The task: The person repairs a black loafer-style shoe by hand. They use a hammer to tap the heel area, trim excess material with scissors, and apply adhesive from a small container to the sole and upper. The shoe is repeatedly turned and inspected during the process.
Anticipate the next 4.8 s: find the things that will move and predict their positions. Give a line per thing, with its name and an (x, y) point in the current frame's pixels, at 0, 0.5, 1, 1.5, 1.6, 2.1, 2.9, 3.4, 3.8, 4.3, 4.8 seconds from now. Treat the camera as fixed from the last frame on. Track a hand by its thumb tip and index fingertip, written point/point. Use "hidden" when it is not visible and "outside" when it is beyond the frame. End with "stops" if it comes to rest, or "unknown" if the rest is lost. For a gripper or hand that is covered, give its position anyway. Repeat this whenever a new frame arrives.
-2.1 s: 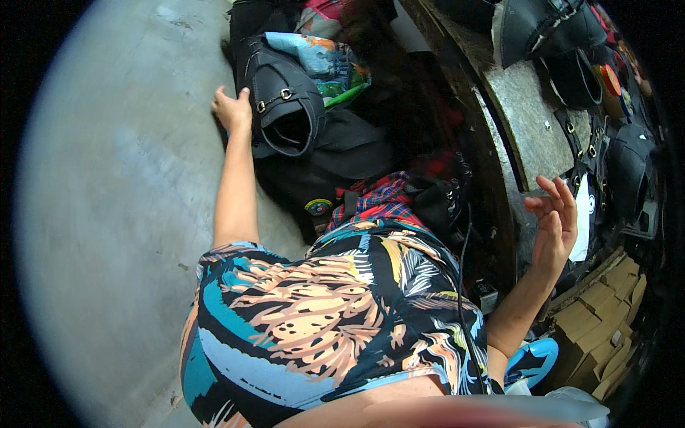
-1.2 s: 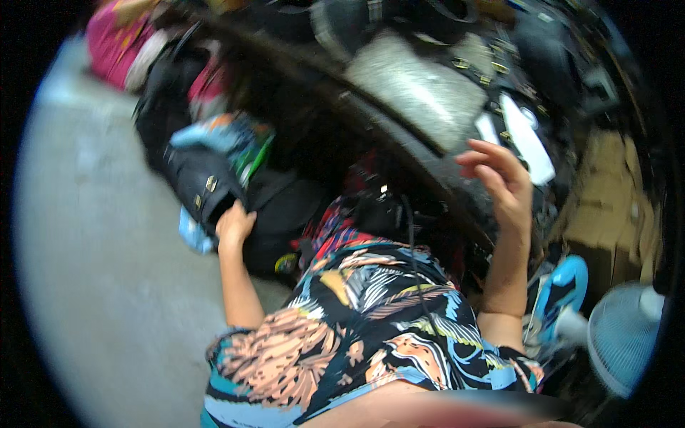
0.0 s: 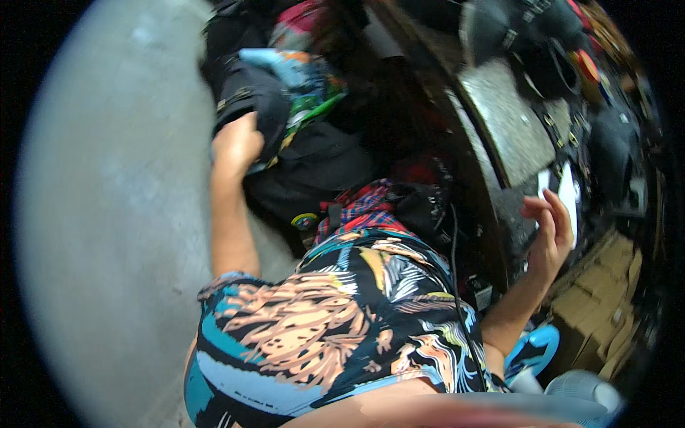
black loafer upper with gold buckle: (253, 102) (463, 107) (541, 163) (520, 162) (521, 159) (521, 156) (504, 140) (533, 159) (538, 172) (533, 168) (540, 175)
black loafer upper with gold buckle: hidden hidden hidden (590, 192) (589, 190) (589, 190) (552, 184) (587, 183) (570, 148) (532, 94) hidden
left hand: (251, 130)/(252, 115) (363, 207)/(393, 172) (520, 256)/(557, 226) (496, 237)/(508, 218) (492, 237)/(499, 216) (507, 212)/(514, 190) (489, 169)/(489, 150) (522, 227)/(527, 206) (516, 114)/(518, 125) (524, 137)/(528, 132) (519, 119)/(525, 129)
right hand: (545, 210)/(544, 189) (578, 259)/(549, 204) (569, 217)/(568, 200) (559, 214)/(573, 193) (562, 211)/(573, 192) (565, 203)/(572, 183) (558, 205)/(568, 179) (555, 213)/(561, 182) (569, 221)/(566, 183) (560, 250)/(577, 234) (531, 265)/(547, 262)

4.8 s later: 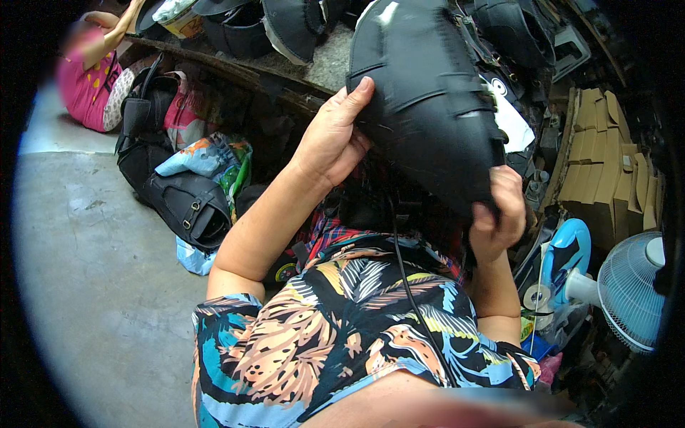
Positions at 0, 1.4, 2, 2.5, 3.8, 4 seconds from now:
black loafer upper with gold buckle: (433, 107) (460, 117) (438, 109) (534, 107) (507, 84) (507, 84)
black loafer upper with gold buckle: hidden (385, 82) (373, 56) (393, 95) (394, 98) (391, 102)
left hand: (365, 78)/(385, 79) (379, 99)/(392, 98) (371, 87)/(387, 91) (365, 90)/(378, 84) (344, 81)/(361, 79) (345, 83)/(345, 79)
right hand: (479, 198)/(494, 184) (479, 193)/(494, 177) (424, 202)/(452, 172) (527, 167)/(548, 154) (451, 57)/(450, 32) (494, 56)/(491, 33)

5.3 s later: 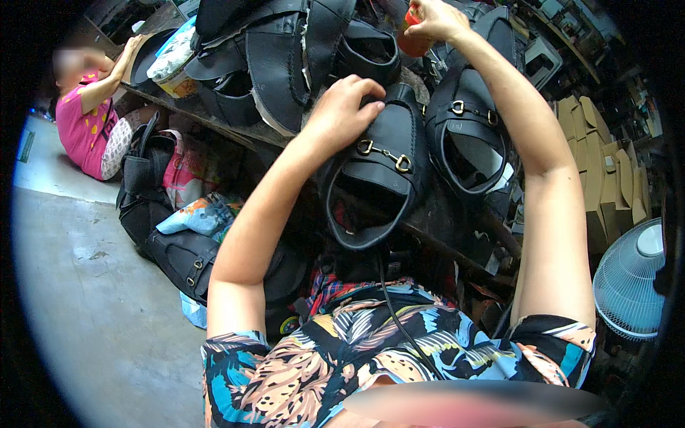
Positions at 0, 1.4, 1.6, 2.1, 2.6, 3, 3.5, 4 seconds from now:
small jar of amber adhesive: (414, 37) (362, 81) (361, 83) (364, 84) (364, 83) (363, 82) (365, 69) (361, 70)
red jar lid: (415, 15) (375, 47) (383, 50) (384, 52) (376, 40) (369, 32) (361, 22) (368, 28)
left hand: (378, 106)/(379, 90) (379, 64)/(380, 24) (392, 58)/(384, 40) (401, 57)/(390, 36) (400, 39)/(372, 40) (401, 40)/(384, 33) (359, 18)/(356, 8) (367, 22)/(365, 14)
right hand: (411, 35)/(418, 9) (368, 80)/(368, 40) (370, 83)/(369, 53) (370, 85)/(367, 49) (364, 83)/(371, 57) (362, 88)/(370, 54) (382, 66)/(373, 29) (386, 81)/(374, 55)

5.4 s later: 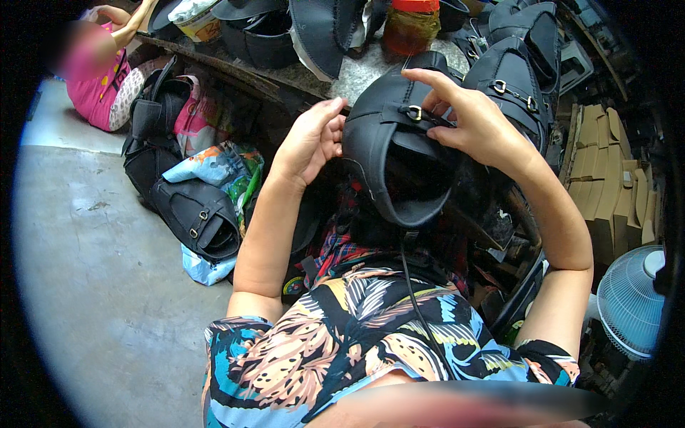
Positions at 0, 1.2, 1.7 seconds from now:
black loafer upper with gold buckle: (405, 134) (417, 103) (417, 101)
left hand: (346, 97)/(357, 100) (430, 71)/(420, 52) (421, 64)/(415, 49)
right hand: (435, 133)/(406, 69) (461, 100)/(449, 83) (460, 97)/(447, 81)

